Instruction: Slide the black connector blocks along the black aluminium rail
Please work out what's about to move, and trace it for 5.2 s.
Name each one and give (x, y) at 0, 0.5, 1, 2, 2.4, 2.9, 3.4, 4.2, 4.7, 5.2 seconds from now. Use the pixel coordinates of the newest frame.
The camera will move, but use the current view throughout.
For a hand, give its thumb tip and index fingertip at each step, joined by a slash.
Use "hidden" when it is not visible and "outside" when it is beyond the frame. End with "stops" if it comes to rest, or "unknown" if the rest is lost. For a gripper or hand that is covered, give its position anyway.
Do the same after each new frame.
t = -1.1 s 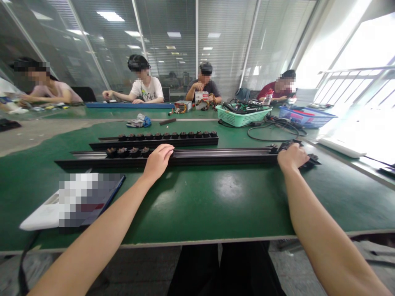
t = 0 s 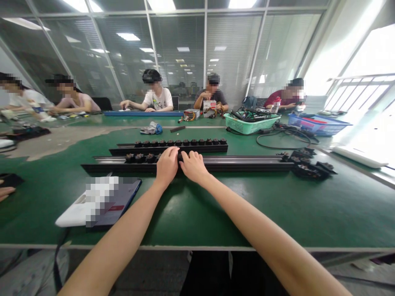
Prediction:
black connector block: (182, 156) (182, 156) (182, 158) (193, 159) (195, 158) (196, 158) (196, 157) (199, 157) stops
black connector block: (159, 157) (157, 158) (162, 158) (183, 158) stops
left hand: (177, 154)/(181, 149) (169, 159)/(174, 151) (172, 159)/(181, 152) (183, 158)/(190, 157) stops
right hand: (181, 162)/(183, 156) (177, 160)/(181, 156) (178, 160)/(183, 159) (189, 160)/(194, 157) (192, 159)/(197, 157) (193, 159)/(198, 156) (192, 157)/(198, 156) (196, 157)/(200, 155) (194, 158)/(199, 155) (198, 157)/(202, 155)

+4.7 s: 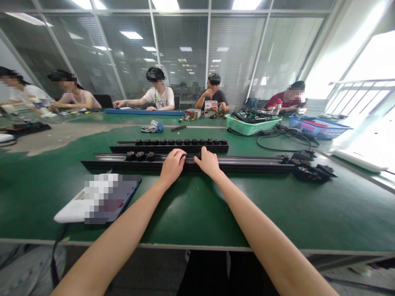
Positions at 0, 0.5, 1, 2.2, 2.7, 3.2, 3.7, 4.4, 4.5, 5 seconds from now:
black connector block: (201, 156) (203, 156) (206, 156) (210, 155) (212, 155) (213, 156) (214, 155) stops
right hand: (196, 157)/(201, 154) (199, 156)/(203, 154) (201, 156)/(205, 154) (207, 155)/(210, 155) (208, 155)/(212, 155) (210, 155)/(214, 154) (211, 155)/(215, 154) stops

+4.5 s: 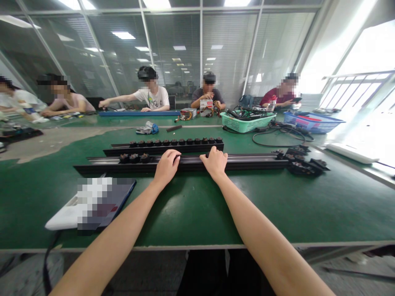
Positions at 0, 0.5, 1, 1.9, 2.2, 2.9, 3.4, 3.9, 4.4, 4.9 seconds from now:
black connector block: (208, 155) (208, 155) (209, 155) (213, 155) (213, 154) (214, 155) (215, 155) stops
right hand: (206, 155)/(210, 153) (204, 157)/(210, 152) (206, 156)/(210, 155) (206, 155)/(213, 158) (208, 155)/(214, 157) (209, 155)/(215, 157) (211, 154)/(216, 156) (212, 155)/(217, 157) stops

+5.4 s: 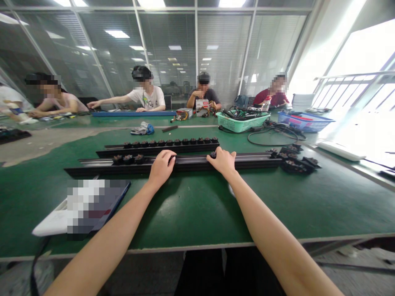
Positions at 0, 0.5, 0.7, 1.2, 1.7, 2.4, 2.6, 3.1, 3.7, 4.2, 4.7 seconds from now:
right hand: (209, 156)/(215, 155) (210, 154)/(215, 155) (211, 155)/(215, 155) (211, 155)/(213, 153) (213, 154)/(214, 153) (215, 154)/(217, 154) (215, 154)/(217, 154) (217, 154)/(217, 153) (218, 155)/(217, 154) stops

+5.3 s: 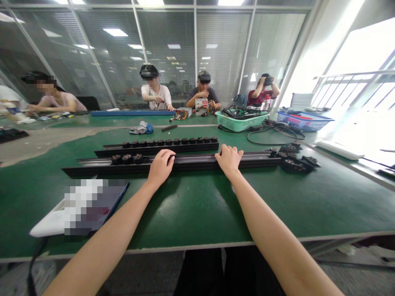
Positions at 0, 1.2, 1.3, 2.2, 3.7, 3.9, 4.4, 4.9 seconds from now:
black connector block: (221, 154) (222, 153) (222, 153) (224, 154) (230, 153) stops
right hand: (221, 153)/(221, 153) (223, 153)/(223, 152) (223, 153)/(223, 152) (224, 154)/(225, 153) (226, 153)/(228, 153) (227, 153)/(228, 152) stops

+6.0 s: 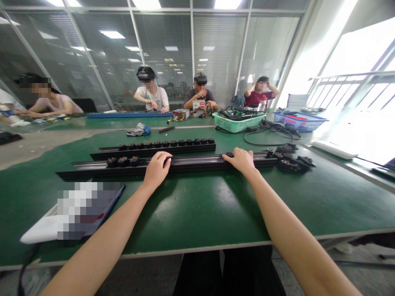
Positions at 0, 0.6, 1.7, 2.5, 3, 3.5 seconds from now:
right hand: (224, 155)/(233, 157) (227, 155)/(233, 158) (227, 155)/(234, 159) (230, 155)/(236, 158) (232, 155)/(238, 158) (233, 155)/(240, 154)

